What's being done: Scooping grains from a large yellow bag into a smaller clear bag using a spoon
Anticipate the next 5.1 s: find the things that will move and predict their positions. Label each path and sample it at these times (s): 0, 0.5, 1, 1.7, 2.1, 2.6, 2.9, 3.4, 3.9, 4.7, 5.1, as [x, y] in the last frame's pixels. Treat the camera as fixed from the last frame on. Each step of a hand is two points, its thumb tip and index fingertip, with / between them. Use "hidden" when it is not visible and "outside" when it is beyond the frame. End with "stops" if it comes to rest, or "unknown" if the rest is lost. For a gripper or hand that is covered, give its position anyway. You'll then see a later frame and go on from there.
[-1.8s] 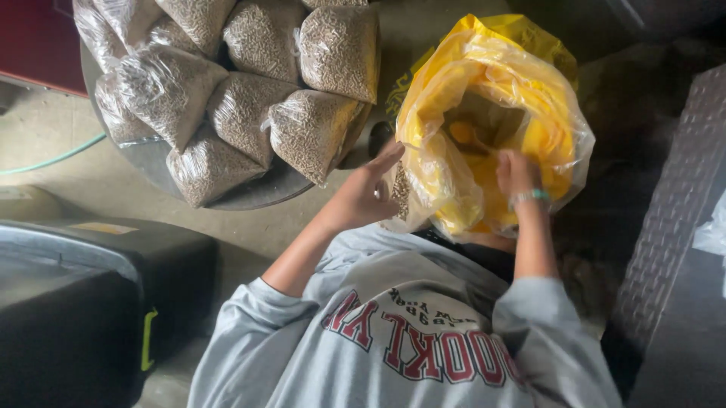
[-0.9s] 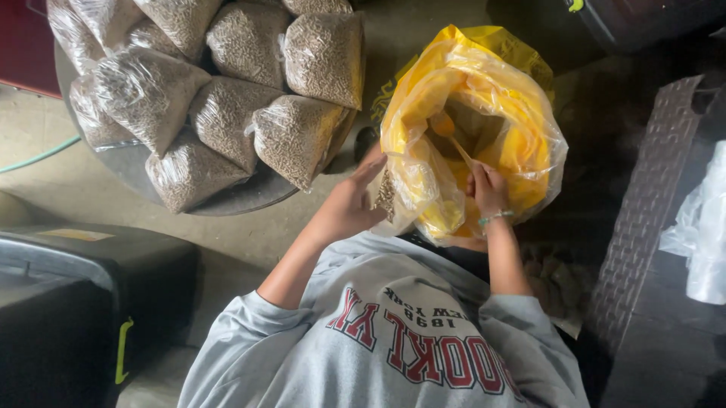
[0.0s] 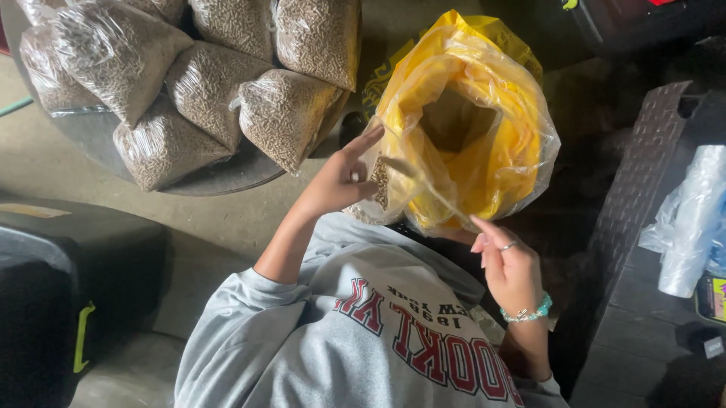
gold metal spoon: [431, 190] hidden hidden [432, 125] [453, 134] [496, 163] [498, 163] [469, 180] [472, 133] [445, 134] [479, 152]
left hand: [371, 189]/[383, 132] [368, 202]/[389, 149] [356, 203]/[381, 152] [359, 200]/[373, 148] [367, 195]/[386, 144] [357, 182]/[380, 128] [357, 185]/[377, 130] [360, 186]/[375, 127] [355, 191]/[373, 135] [355, 200]/[370, 147] [355, 198]/[371, 140]
right hand: [489, 236]/[475, 213] [475, 163]/[476, 166] [457, 119]/[466, 134] [456, 136]/[450, 128] [480, 147]/[474, 145] [521, 186]/[517, 179] [532, 187]/[528, 181] [521, 194]/[516, 190] [501, 139]/[495, 131] [473, 151]/[468, 149] [518, 172]/[510, 168]

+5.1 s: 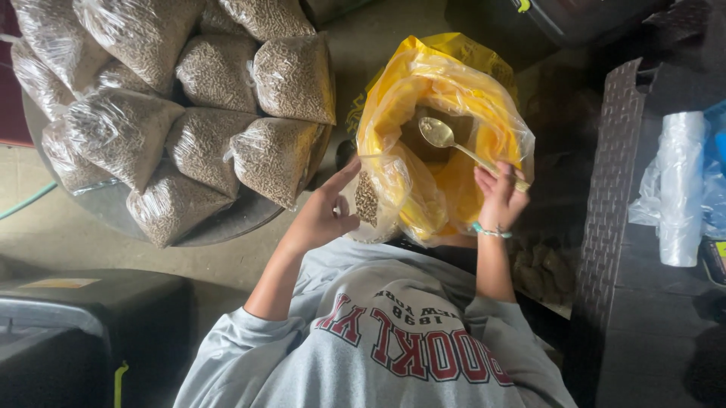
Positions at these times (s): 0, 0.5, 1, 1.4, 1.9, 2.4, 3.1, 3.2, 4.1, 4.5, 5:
gold metal spoon: [468, 153] [458, 169] [461, 158] [462, 152] [464, 144] [480, 163] hidden hidden [442, 132] [475, 134] [489, 129]
small open clear bag of grains: [371, 204] [367, 203] [365, 188] [362, 187] [370, 202] [368, 213] [362, 198] [359, 193] [371, 192] stops
left hand: [353, 219]/[359, 163] [347, 211]/[351, 155] [346, 212]/[346, 158] [342, 213]/[342, 157] [357, 199]/[371, 142] [359, 196]/[370, 142] [336, 218]/[342, 159] [333, 220]/[338, 164] [352, 203]/[362, 146] [364, 192]/[375, 134] [358, 193]/[364, 132]
right hand: [509, 166]/[502, 163] [486, 197]/[477, 198] [427, 132]/[427, 131] [442, 136]/[438, 129] [503, 165]/[491, 156] [550, 180]/[531, 175] [449, 114]/[440, 115] [432, 123]/[428, 124] [477, 142]/[456, 145] [530, 149]/[507, 154] [526, 142]/[505, 151]

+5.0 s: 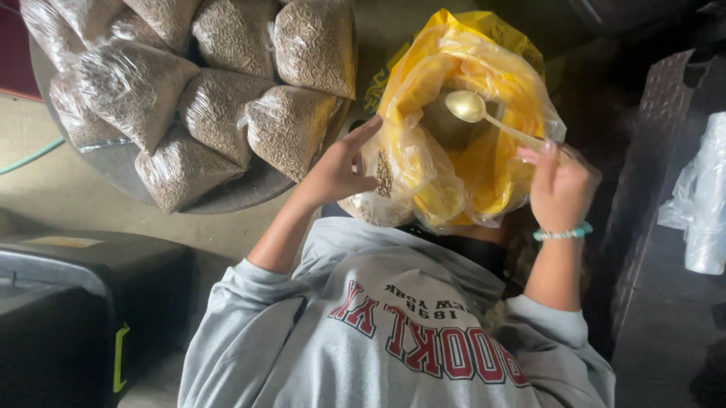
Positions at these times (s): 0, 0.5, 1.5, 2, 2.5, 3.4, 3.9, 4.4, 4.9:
gold metal spoon: [506, 128] [498, 138] [484, 153] [464, 127] [470, 139] [482, 159] [462, 177] [455, 143] [452, 141]
left hand: [369, 183]/[380, 123] [354, 211]/[362, 152] [367, 185]/[377, 126] [359, 198]/[367, 139] [357, 207]/[363, 148] [366, 190]/[372, 134] [369, 191]/[372, 135] [366, 196]/[369, 134] [363, 198]/[363, 141]
right hand: [543, 143]/[520, 151] [446, 131]/[438, 131] [555, 176]/[536, 174] [485, 137]/[480, 130] [442, 147]/[439, 144] [500, 190]/[497, 175] [502, 220]/[492, 195] [479, 165]/[472, 152] [427, 138]/[427, 131]

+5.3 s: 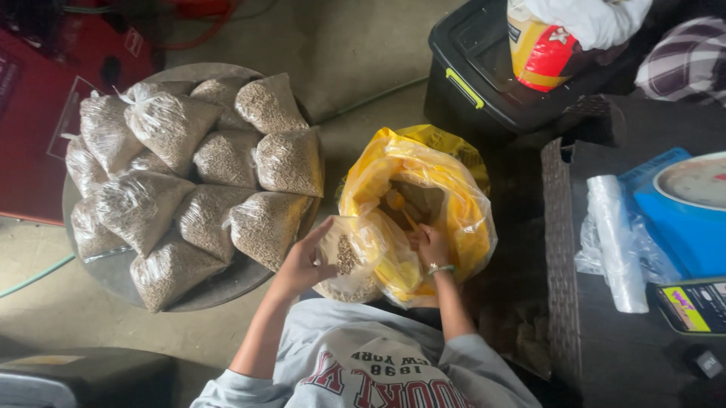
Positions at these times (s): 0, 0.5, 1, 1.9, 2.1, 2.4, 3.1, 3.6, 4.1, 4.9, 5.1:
gold metal spoon: [407, 218] [426, 230] [436, 219] [407, 214] [408, 216] [409, 219] [411, 226] [386, 250] [393, 236] [401, 221] [405, 228]
small open clear bag of grains: [347, 261] [348, 265] [335, 271] [322, 261] stops
left hand: [334, 272]/[331, 218] [336, 278]/[331, 225] [322, 282]/[316, 230] [314, 272]/[311, 229] [312, 270]/[309, 230] [310, 273]/[307, 232] [310, 274]/[309, 232] [316, 269]/[315, 224] [309, 277]/[306, 235] [311, 278]/[313, 241] [312, 273]/[310, 236]
right hand: [415, 235]/[412, 229] [446, 253]/[443, 238] [467, 236]/[458, 225] [429, 225]/[424, 223] [411, 223]/[411, 222] [401, 236]/[396, 230] [432, 251]/[429, 238] [424, 276]/[414, 259] [418, 221]/[418, 227] [418, 240]/[418, 233] [424, 252]/[423, 240]

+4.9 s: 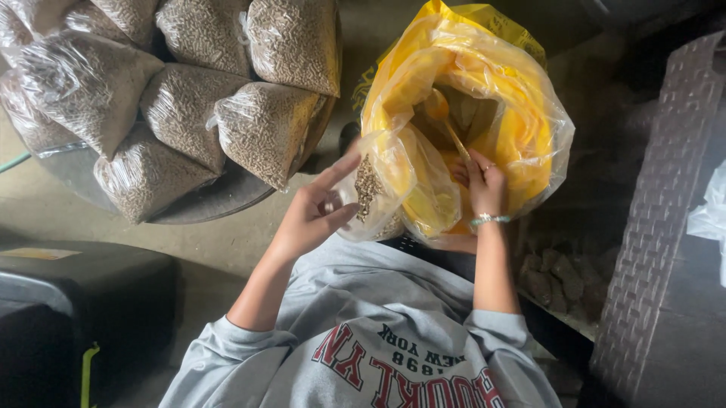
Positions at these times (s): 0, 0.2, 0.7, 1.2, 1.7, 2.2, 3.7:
gold metal spoon: [454, 136] [465, 145] [453, 172] [453, 137] [447, 130] [443, 125] hidden
left hand: [353, 210]/[355, 160] [354, 204]/[352, 152] [353, 197]/[349, 132] [347, 200]/[343, 137] [345, 205]/[341, 151] [345, 205]/[348, 146] [338, 203]/[345, 149]
right hand: [474, 162]/[473, 152] [487, 178]/[486, 163] [499, 219]/[492, 195] [484, 164]/[476, 147] [437, 147]/[435, 145] [457, 149]/[457, 141] [448, 143]/[444, 141]

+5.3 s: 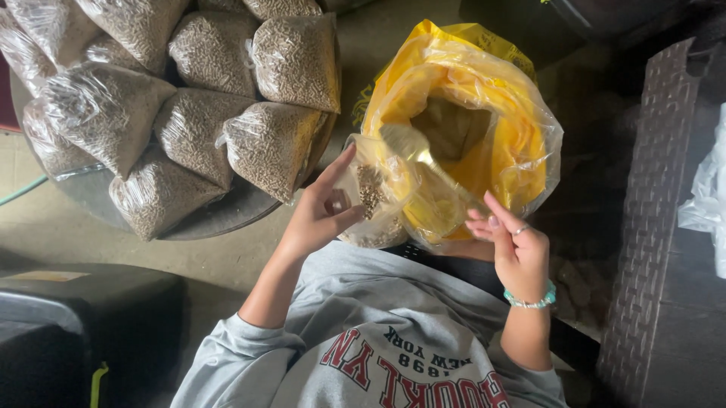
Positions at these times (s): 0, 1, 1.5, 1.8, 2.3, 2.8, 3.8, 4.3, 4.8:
gold metal spoon: [446, 181] [451, 153] [452, 144] [482, 154] [455, 176] hidden hidden [446, 141] [468, 173]
small open clear bag of grains: [370, 195] [374, 198] [376, 193] [379, 191] [382, 186] [406, 198] [382, 189] stops
left hand: [362, 212]/[354, 147] [358, 220]/[348, 162] [361, 216]/[353, 154] [368, 207]/[357, 145] [369, 199]/[361, 137] [408, 207]/[416, 171] [371, 214]/[359, 148] [368, 208]/[355, 146] [368, 199]/[355, 135]
right hand: [495, 220]/[488, 196] [439, 170]/[449, 158] [475, 172]/[473, 162] [506, 197]/[503, 175] [511, 212]/[496, 191] [483, 202]/[462, 188] [456, 148]/[452, 146] [459, 168]/[460, 160] [509, 218]/[504, 195]

